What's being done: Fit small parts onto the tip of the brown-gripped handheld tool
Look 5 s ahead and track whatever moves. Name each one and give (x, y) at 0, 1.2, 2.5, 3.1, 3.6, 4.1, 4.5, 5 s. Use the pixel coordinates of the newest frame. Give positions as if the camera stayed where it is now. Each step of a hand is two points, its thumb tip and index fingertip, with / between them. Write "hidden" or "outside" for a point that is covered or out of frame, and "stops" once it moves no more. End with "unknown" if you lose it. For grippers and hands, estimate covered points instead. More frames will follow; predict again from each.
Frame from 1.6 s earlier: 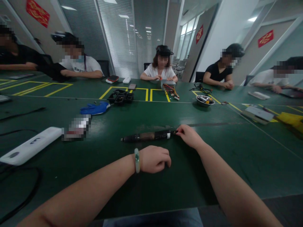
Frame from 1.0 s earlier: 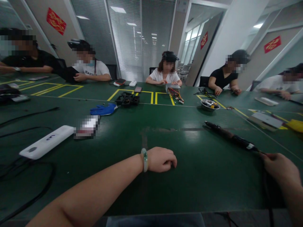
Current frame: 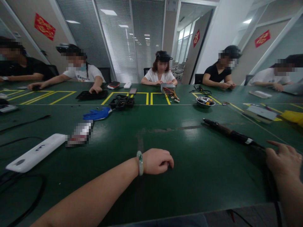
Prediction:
brown-gripped electric screwdriver: (229, 132) (166, 126) (135, 144) stops
black power cable: (269, 170) (201, 133) (184, 139) (179, 138) (175, 139) (171, 140) stops
left hand: (167, 165)/(172, 168) (168, 160)/(175, 159) (161, 148)/(161, 140) (162, 145)/(163, 140) stops
right hand: (269, 148)/(267, 142) (177, 129)/(177, 124) (189, 142)/(189, 135) (181, 139)/(181, 140) (176, 146)/(177, 146) (171, 145)/(173, 145) stops

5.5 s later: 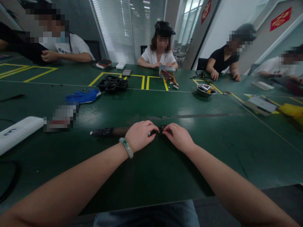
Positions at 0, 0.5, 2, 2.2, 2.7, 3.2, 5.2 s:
brown-gripped electric screwdriver: (124, 132) (124, 132) (124, 132) (124, 132) (124, 132) (125, 132) (226, 119)
black power cable: (164, 128) (162, 129) (163, 130) (163, 130) (161, 129) (161, 131) (270, 149)
left hand: (156, 134)/(158, 131) (156, 134)/(158, 131) (156, 135)/(158, 133) (156, 135)/(158, 132) (156, 135)/(159, 128) (161, 165)/(164, 165) (161, 163)/(163, 161)
right hand: (164, 132)/(165, 132) (163, 132)/(163, 131) (163, 135)/(163, 134) (163, 134)/(164, 134) (162, 133)/(164, 134) (163, 133)/(164, 134) (233, 124)/(239, 123)

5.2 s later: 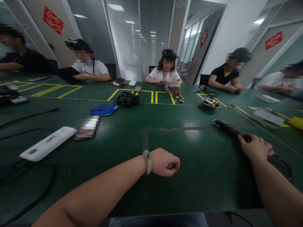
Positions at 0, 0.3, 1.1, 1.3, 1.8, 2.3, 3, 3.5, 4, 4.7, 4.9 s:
brown-gripped electric screwdriver: (233, 132) (208, 126) (144, 134) (144, 133) (144, 135) (141, 138) stops
black power cable: (283, 163) (247, 146) (183, 136) (181, 138) (182, 138) (183, 140) (179, 139) (178, 139) (173, 143) (171, 142) (171, 143)
left hand: (175, 172)/(177, 170) (176, 171)/(177, 169) (174, 169)/(179, 168) (169, 143)/(174, 133) (166, 141)/(165, 134) (165, 145)/(165, 136) (165, 143)/(168, 141) (167, 143)/(167, 140) (165, 144)/(167, 138) (167, 144)/(166, 143) (167, 145)/(167, 144)
right hand: (240, 136)/(247, 136) (213, 130)/(216, 127) (165, 136)/(167, 125) (180, 143)/(184, 140) (182, 141)/(184, 137) (184, 143)/(185, 139) (179, 147)/(181, 146) (177, 147)/(179, 144) (167, 144)/(167, 142) (171, 143)/(170, 143) (170, 144)/(169, 144)

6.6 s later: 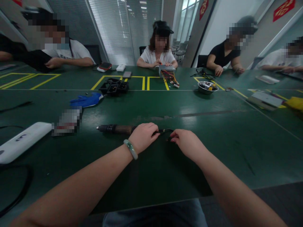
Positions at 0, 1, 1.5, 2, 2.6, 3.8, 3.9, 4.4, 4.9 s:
brown-gripped electric screwdriver: (127, 129) (127, 129) (127, 130) (126, 130) (127, 130) (178, 122) (206, 120) (222, 123) (221, 122)
black power cable: (170, 131) (164, 130) (163, 132) (162, 132) (162, 129) (208, 127) (241, 134) (260, 139) (256, 141)
left hand: (159, 134)/(158, 133) (159, 135)/(158, 133) (159, 134)/(158, 132) (159, 135)/(158, 133) (159, 134)/(158, 134) (167, 163)/(173, 155) stops
right hand: (173, 138)/(170, 137) (166, 131)/(165, 130) (164, 134)/(164, 134) (164, 134)/(163, 134) (163, 132)/(161, 127) (209, 124)/(209, 124) (236, 131)/(237, 129) (255, 140)/(257, 133) unknown

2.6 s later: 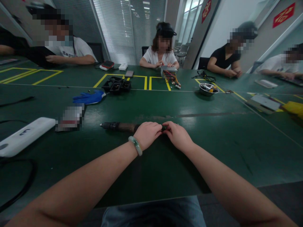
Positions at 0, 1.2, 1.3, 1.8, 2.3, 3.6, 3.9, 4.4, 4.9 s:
brown-gripped electric screwdriver: (130, 127) (181, 120) (209, 120) (224, 123) (222, 122) (123, 135) (124, 133) (129, 132) (129, 132)
black power cable: (165, 128) (212, 125) (242, 132) (259, 138) (255, 140) (175, 135) (171, 130) (179, 125) (169, 127)
left hand: (161, 133)/(160, 133) (169, 161)/(175, 153) (170, 160)/(175, 153) (169, 160)/(175, 152) (170, 160)/(175, 152) (160, 132)/(164, 129) (156, 134)/(159, 125) (159, 132)/(159, 129) (159, 131)/(160, 129)
right hand: (165, 131)/(163, 126) (210, 125)/(209, 124) (235, 133)/(236, 130) (253, 141)/(255, 135) unknown

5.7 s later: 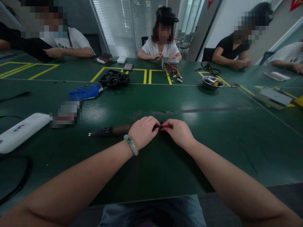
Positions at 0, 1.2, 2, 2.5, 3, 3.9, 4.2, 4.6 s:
brown-gripped electric screwdriver: (123, 131) (122, 131) (174, 121) (200, 120) (226, 119) (143, 119) (133, 125) (133, 124)
black power cable: (163, 124) (162, 125) (205, 120) (234, 129) (263, 137) (185, 125) (177, 124) (177, 123)
left hand: (158, 128)/(159, 126) (158, 129)/(159, 125) (165, 161)/(164, 156) (165, 161)/(164, 156) (165, 161)/(164, 156) (165, 161)/(165, 157) (165, 159)/(166, 157) (161, 129)/(165, 117)
right hand: (163, 128)/(161, 127) (163, 126)/(160, 124) (204, 121)/(202, 119) unknown

